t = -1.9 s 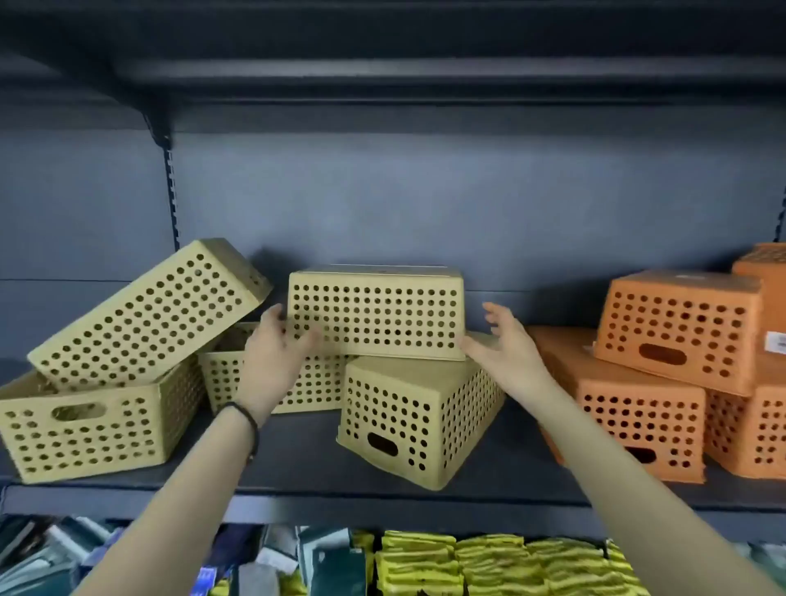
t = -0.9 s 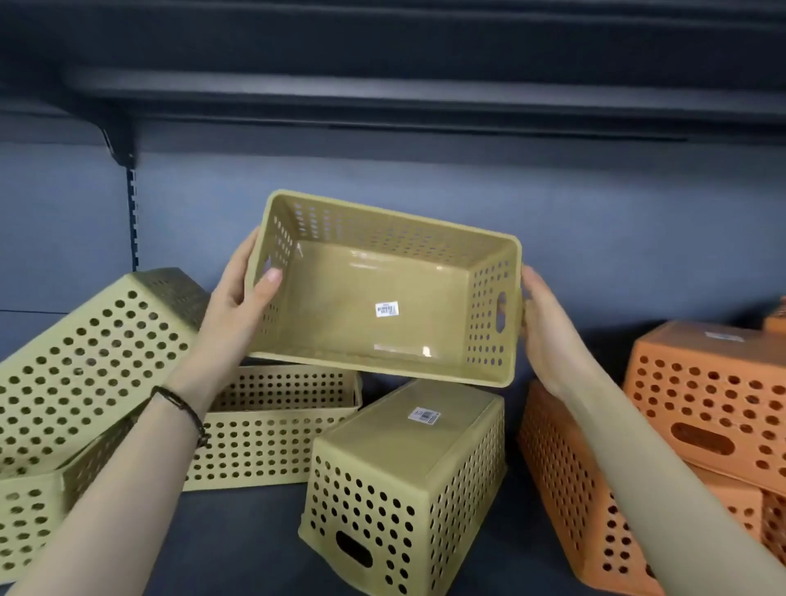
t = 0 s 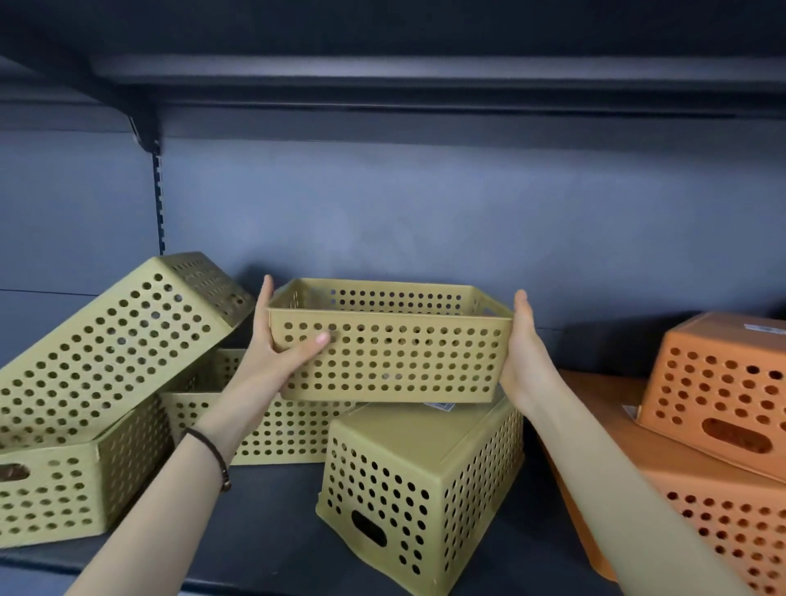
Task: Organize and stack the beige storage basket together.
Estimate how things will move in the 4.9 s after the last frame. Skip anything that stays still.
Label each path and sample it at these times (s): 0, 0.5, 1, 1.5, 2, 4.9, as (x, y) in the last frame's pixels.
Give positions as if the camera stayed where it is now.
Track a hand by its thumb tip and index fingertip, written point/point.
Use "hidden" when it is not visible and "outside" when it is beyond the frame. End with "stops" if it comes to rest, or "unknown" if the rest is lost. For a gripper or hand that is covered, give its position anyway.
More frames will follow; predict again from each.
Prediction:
beige perforated basket: (391, 342) (382, 352) (382, 352) (372, 351) (371, 350) (354, 360)
beige perforated basket: (420, 485) (420, 485) (430, 490) (433, 489) (460, 480) (521, 349)
left hand: (337, 338)/(278, 275) (294, 338)/(253, 308) (390, 448)/(367, 423) (319, 384)/(223, 373) (313, 368)/(288, 343) (344, 339)/(368, 317)
right hand: (515, 291)/(466, 311) (499, 394)/(518, 367) (414, 536)/(487, 413) (444, 517)/(464, 431) (472, 543)/(521, 474) outside/(688, 319)

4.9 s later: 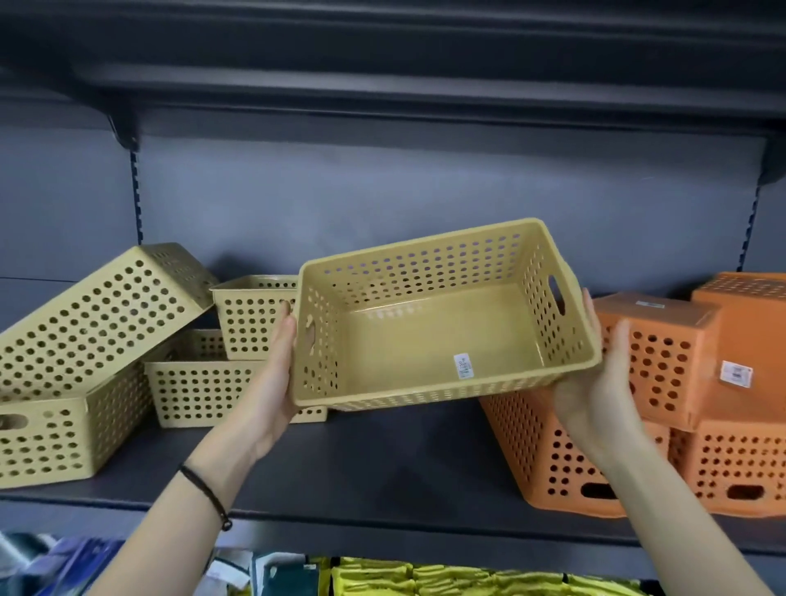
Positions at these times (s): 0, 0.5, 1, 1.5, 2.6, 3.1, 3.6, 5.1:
beige perforated basket: (260, 317) (260, 317) (260, 317) (302, 315) (361, 407) (353, 503) (359, 474) (132, 410)
beige perforated basket: (442, 317) (407, 270) (334, 229) (328, 254) (385, 281) (372, 358) (380, 363) (410, 391)
left hand: (292, 304)/(316, 290) (317, 273)/(258, 202) (239, 208)/(191, 167) (236, 227)/(211, 202) (248, 271)/(203, 211) (245, 378)/(206, 312) (268, 370)/(237, 318) (52, 366)/(54, 334)
right hand: (608, 310)/(559, 290) (583, 245)/(543, 226) (431, 209)/(443, 185) (396, 248)/(407, 219) (504, 306)/(522, 259) (481, 380)/(497, 336) (476, 377)/(490, 335) (234, 356)/(230, 317)

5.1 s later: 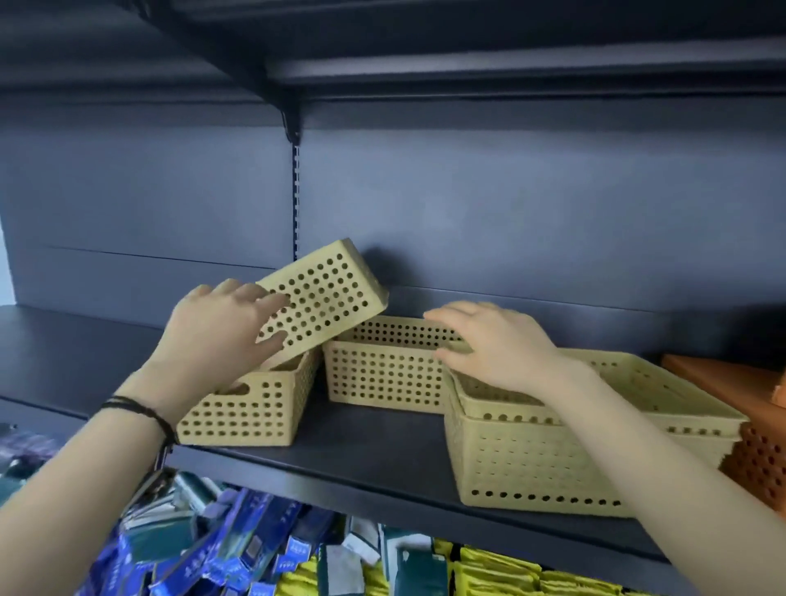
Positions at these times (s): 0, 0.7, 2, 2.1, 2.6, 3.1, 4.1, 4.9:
beige perforated basket: (313, 301) (280, 307) (215, 258) (206, 270) (230, 274) (311, 234) (580, 349) (553, 370)
left hand: (274, 341)/(272, 313) (277, 304)/(277, 264) (169, 260)/(152, 235) (164, 258)/(147, 235) (121, 238)/(103, 226) (200, 195)/(169, 153) (519, 327)/(496, 284) (521, 378)/(482, 360)
right hand: (433, 345)/(421, 306) (334, 295)/(353, 284) (191, 268)/(174, 255) (198, 272)/(190, 235) (295, 281)/(301, 264) (369, 235)/(431, 177) (747, 353)/(765, 322) (706, 382)/(706, 372)

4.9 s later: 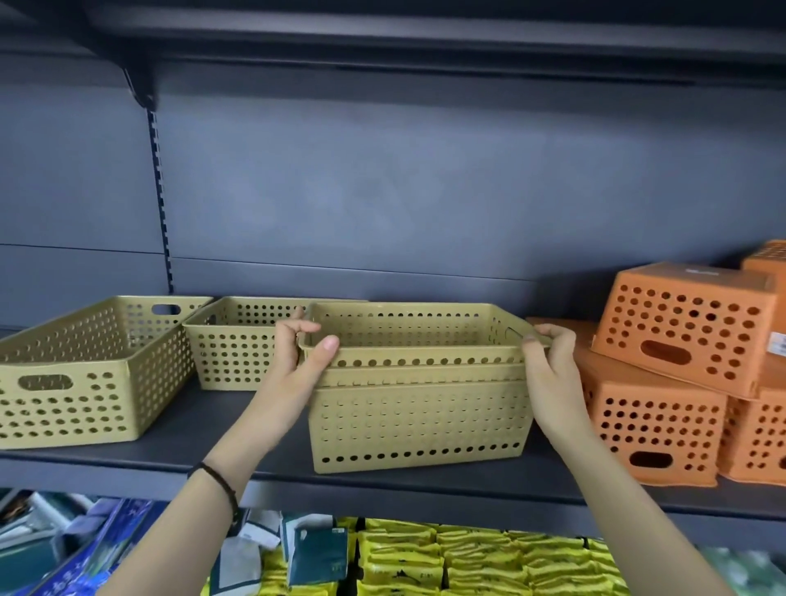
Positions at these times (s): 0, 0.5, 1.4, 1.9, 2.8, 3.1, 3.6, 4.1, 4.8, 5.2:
beige perforated basket: (96, 369) (96, 369) (94, 364) (77, 362) (61, 353) (76, 286) (208, 240) (395, 261) (431, 307) (429, 324)
left hand: (342, 344)/(325, 331) (260, 343)/(268, 332) (14, 328)/(37, 322) outside/(31, 353) outside outside (61, 221)/(52, 178) (284, 249)/(252, 195) (344, 329)/(317, 261) (320, 305)/(312, 317)
right hand: (527, 336)/(530, 327) (389, 333)/(380, 308) (79, 353)/(131, 325) (126, 321)/(156, 308) (22, 378)/(162, 306) (52, 283)/(175, 229) (253, 225)/(326, 190) (467, 234)/(497, 217) (529, 293)/(534, 262) (548, 304)/(528, 297)

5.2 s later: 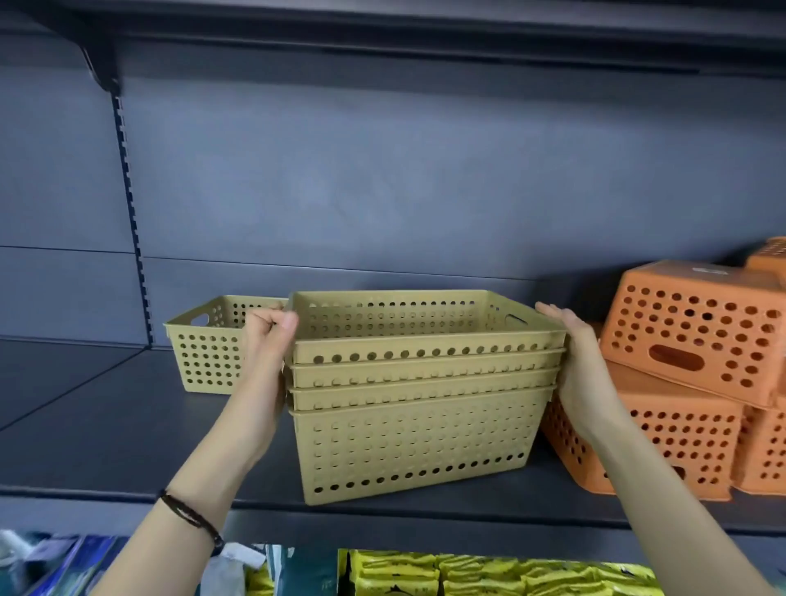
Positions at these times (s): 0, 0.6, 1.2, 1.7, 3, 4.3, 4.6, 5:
beige perforated basket: (424, 328) (394, 316) stops
beige perforated basket: (221, 344) (221, 344) (216, 354) (159, 361) (122, 353) (393, 245) (398, 268) (388, 287)
left hand: (301, 314)/(293, 326) (234, 306)/(229, 297) (194, 355)/(151, 337) (95, 365)/(66, 345) outside (305, 233)/(257, 180) (322, 258)/(288, 220) (277, 267)/(281, 273)
right hand: (554, 308)/(530, 299) (563, 313)/(544, 297) (474, 335)/(494, 320) (425, 314)/(467, 316) (174, 359)/(202, 327) (470, 264)/(490, 220) (477, 283)/(495, 239) (486, 290)/(487, 299)

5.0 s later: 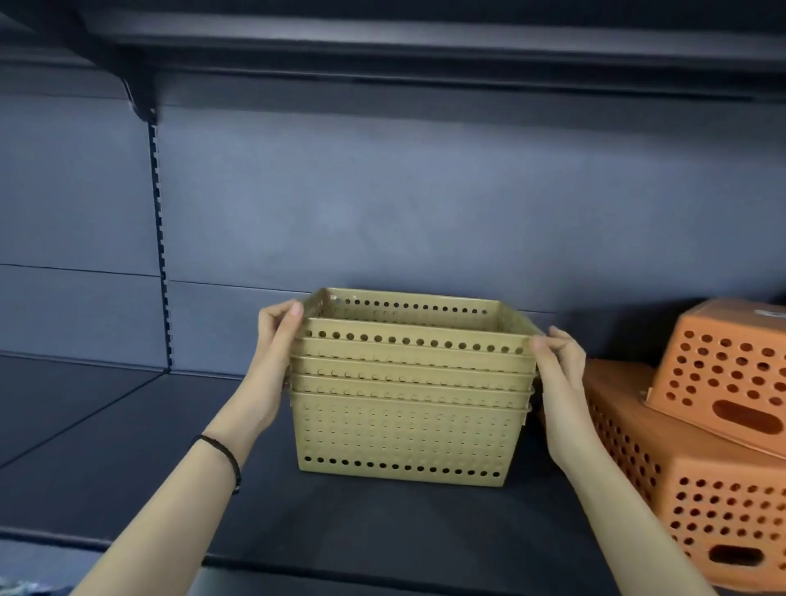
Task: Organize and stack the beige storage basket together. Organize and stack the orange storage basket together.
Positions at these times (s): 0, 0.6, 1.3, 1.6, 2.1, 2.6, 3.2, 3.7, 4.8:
beige perforated basket: (407, 440) (350, 434) (248, 402) (259, 392) stops
beige perforated basket: (410, 392) (354, 386) (250, 358) (263, 352) stops
beige perforated basket: (411, 374) (352, 369) (249, 343) (264, 336) stops
beige perforated basket: (411, 355) (354, 350) (250, 328) (265, 321) stops
beige perforated basket: (415, 321) (361, 318) (257, 301) (266, 295) stops
orange perforated basket: (725, 375) (725, 375) (725, 375) (725, 375) (725, 375) (725, 375) (696, 366) (637, 356) (578, 327)
left hand: (302, 304)/(306, 307) (236, 297)/(262, 289) (113, 281)/(160, 306) (177, 318)/(160, 295) (400, 458)/(405, 431) (753, 431)/(706, 365) outside/(676, 310) (642, 362)/(609, 321) (560, 276)/(549, 246)
right hand: (526, 333)/(526, 343) (471, 316)/(466, 309) (316, 294)/(331, 291) (336, 324)/(362, 307) (513, 446)/(513, 403) outside outside outside outside

